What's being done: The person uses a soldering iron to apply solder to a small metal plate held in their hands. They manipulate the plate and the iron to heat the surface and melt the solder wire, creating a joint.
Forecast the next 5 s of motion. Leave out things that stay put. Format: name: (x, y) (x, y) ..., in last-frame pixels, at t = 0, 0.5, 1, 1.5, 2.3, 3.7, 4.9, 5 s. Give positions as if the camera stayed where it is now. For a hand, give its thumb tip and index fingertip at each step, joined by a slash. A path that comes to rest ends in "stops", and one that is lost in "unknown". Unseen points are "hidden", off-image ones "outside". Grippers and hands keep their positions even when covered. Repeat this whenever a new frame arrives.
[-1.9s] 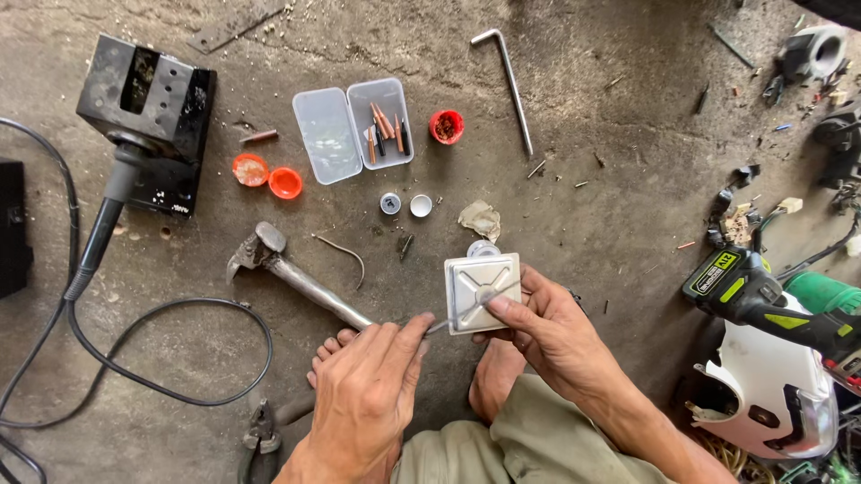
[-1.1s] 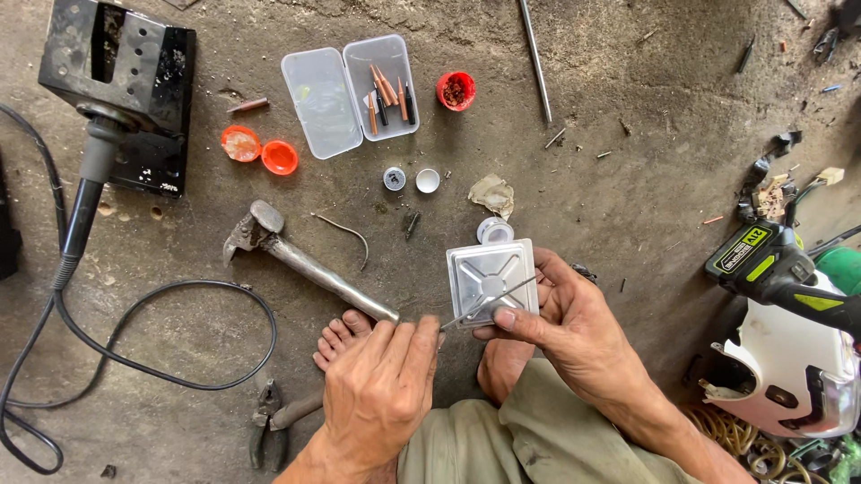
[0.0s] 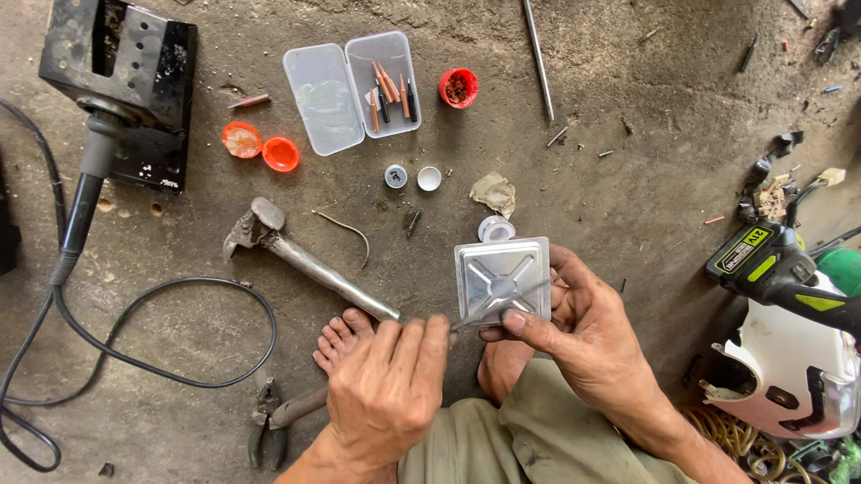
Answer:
metal file with wooden handle: (461, 324) (449, 343) (459, 320) (453, 307) (465, 331) (456, 314) (456, 312) (464, 331)
left hand: (445, 331)/(438, 317) (452, 339)/(437, 321) (443, 330)/(435, 315) (434, 322)/(429, 304) (440, 341)/(440, 324) (427, 322)/(433, 307) (428, 312)/(433, 305) (438, 341)/(439, 323)
right hand: (507, 320)/(513, 255) (515, 318)/(509, 248) (514, 325)/(529, 244) (500, 328)/(522, 238) (507, 322)/(538, 236) (504, 321)/(534, 235) stops

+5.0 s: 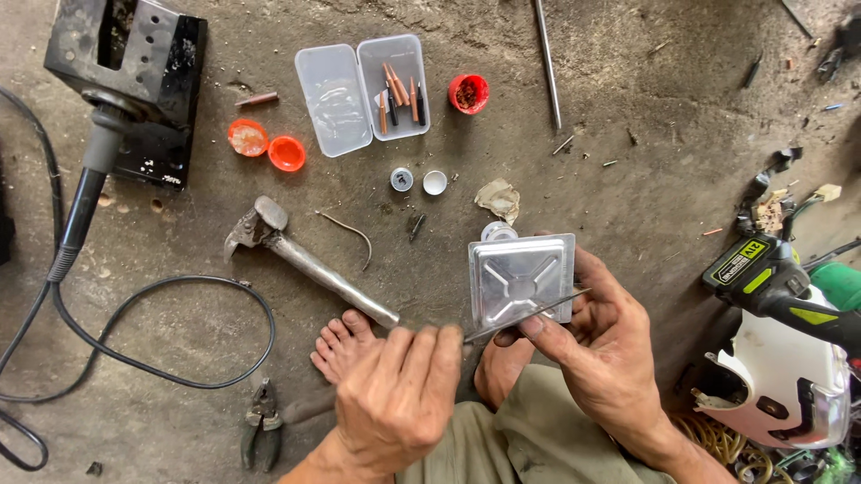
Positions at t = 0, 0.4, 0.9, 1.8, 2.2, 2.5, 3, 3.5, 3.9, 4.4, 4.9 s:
square embossed metal plate: (522, 281) (549, 270) (527, 290) (524, 314) (509, 312) (507, 311) (546, 251) (503, 281) (500, 313) (497, 337) (501, 324)
metal file with wooden handle: (475, 336) (466, 351) (414, 319) (401, 345) (395, 336) (398, 330) (460, 328) (387, 308) (382, 316) (351, 344) hidden
left hand: (449, 346)/(449, 327) (450, 368)/(448, 340) (472, 324)/(466, 327) (473, 363)/(471, 335) (464, 341)/(454, 329) (468, 338)/(457, 320) (463, 351)/(466, 316) (450, 312)/(444, 269) (440, 324)/(434, 268) (349, 364)/(368, 279) (454, 377)/(468, 318)
right hand: (524, 323)/(544, 248) (556, 314)/(577, 234) (533, 338)/(538, 269) (520, 356)/(523, 325) (517, 344)/(511, 318) (513, 344)/(509, 316) (562, 297)/(557, 252) (504, 333)/(504, 285) (494, 342)/(474, 314) (513, 351)/(515, 364) (496, 349)/(515, 358)

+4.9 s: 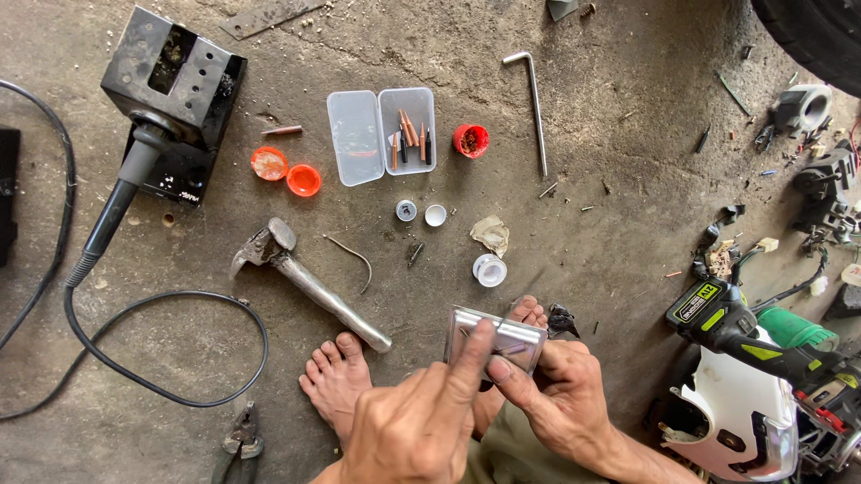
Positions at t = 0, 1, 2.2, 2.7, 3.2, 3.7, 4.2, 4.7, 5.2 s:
square embossed metal plate: (498, 344) (504, 348) (516, 332) (521, 358) (521, 380) (513, 354) (509, 348) (513, 336) (517, 319)
metal file with wooden handle: hidden hidden hidden (399, 308) (452, 376) (489, 330) (478, 307) (486, 295) (500, 304)
left hand: (462, 387)/(479, 331) (418, 330)/(426, 275) (467, 349)/(494, 306) (406, 330)/(391, 266) (448, 396)/(451, 344) (474, 361)/(478, 319) (464, 347)/(466, 300) (469, 337)/(470, 289) (512, 364)/(482, 299)
right hand: (494, 366)/(510, 376) (505, 363)/(527, 386) (512, 344)/(515, 366) (525, 371)/(528, 377) (527, 395)/(539, 405) (503, 366)/(516, 372) (497, 357)/(499, 361) (499, 345)/(500, 333) (506, 328)/(506, 328)

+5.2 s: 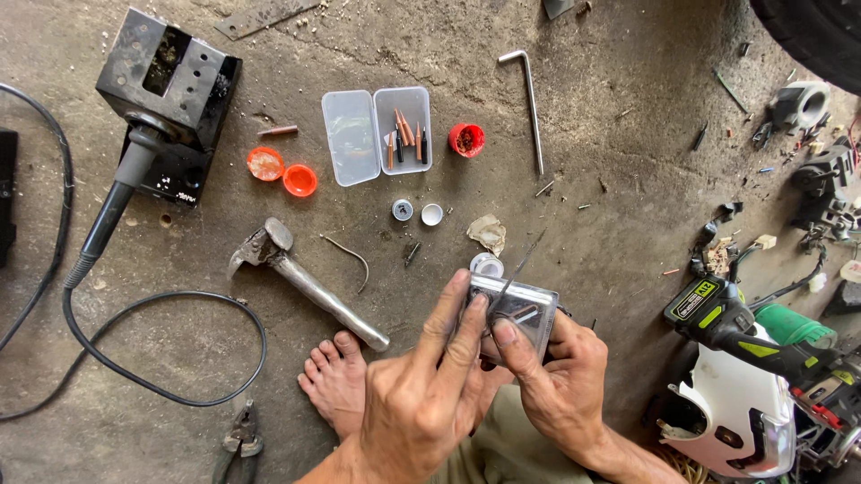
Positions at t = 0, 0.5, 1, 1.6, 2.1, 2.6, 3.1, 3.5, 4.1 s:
square embossed metal plate: (513, 317) (513, 299) (513, 298) (518, 297) (519, 297) (518, 296) (506, 333) (491, 339) (380, 313)
metal file with wooden handle: (495, 304) (492, 272) (490, 274) (490, 278) (485, 289) (489, 285) (333, 305) (262, 321) (264, 346)
left hand: (507, 363)/(477, 299) (481, 322)/(476, 272) (479, 321)/(472, 271) (473, 327)/(473, 276) (487, 339)/(479, 286) (481, 338)/(476, 285) (337, 324)/(325, 283) (267, 338)/(262, 322) unknown
right hand: (502, 327)/(502, 326) (498, 315)/(505, 321) (501, 315)/(505, 327) (503, 312)/(509, 328) (508, 317)/(517, 336) (506, 315)/(509, 321) (514, 341)/(501, 333) (502, 347)/(488, 333) (386, 336)/(377, 296)

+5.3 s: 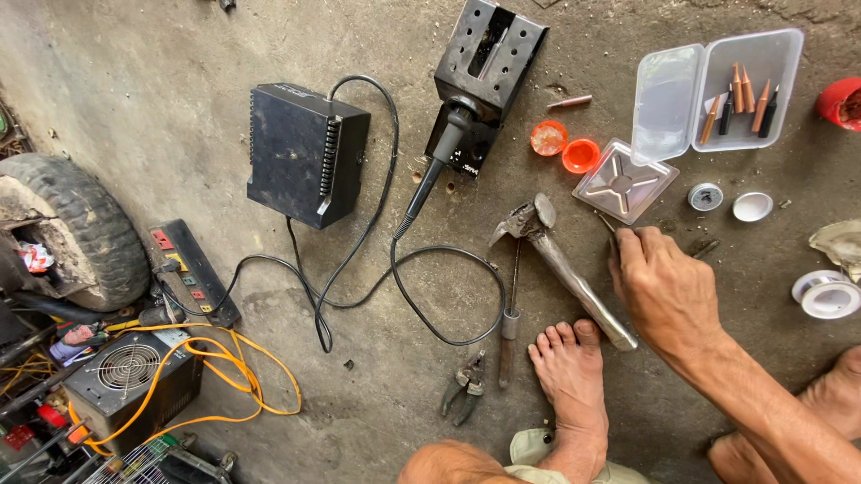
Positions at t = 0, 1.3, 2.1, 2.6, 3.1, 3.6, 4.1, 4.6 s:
soldering iron with grey and black handle: (447, 142) (462, 150) (441, 293) (527, 270) stops
curved piece of solder wire: (609, 227) (605, 175) (661, 215) (650, 215) (640, 216) stops
left hand: (579, 339)/(562, 328) (439, 167)/(428, 147) (414, 286)/(407, 282) (508, 267)/(504, 252) (506, 260)/(508, 246) stops
right hand: (619, 243)/(628, 246) (583, 170)/(577, 164) (623, 200)/(629, 191) (622, 198)/(633, 190) (623, 196)/(627, 194) (620, 192)/(625, 192) stops

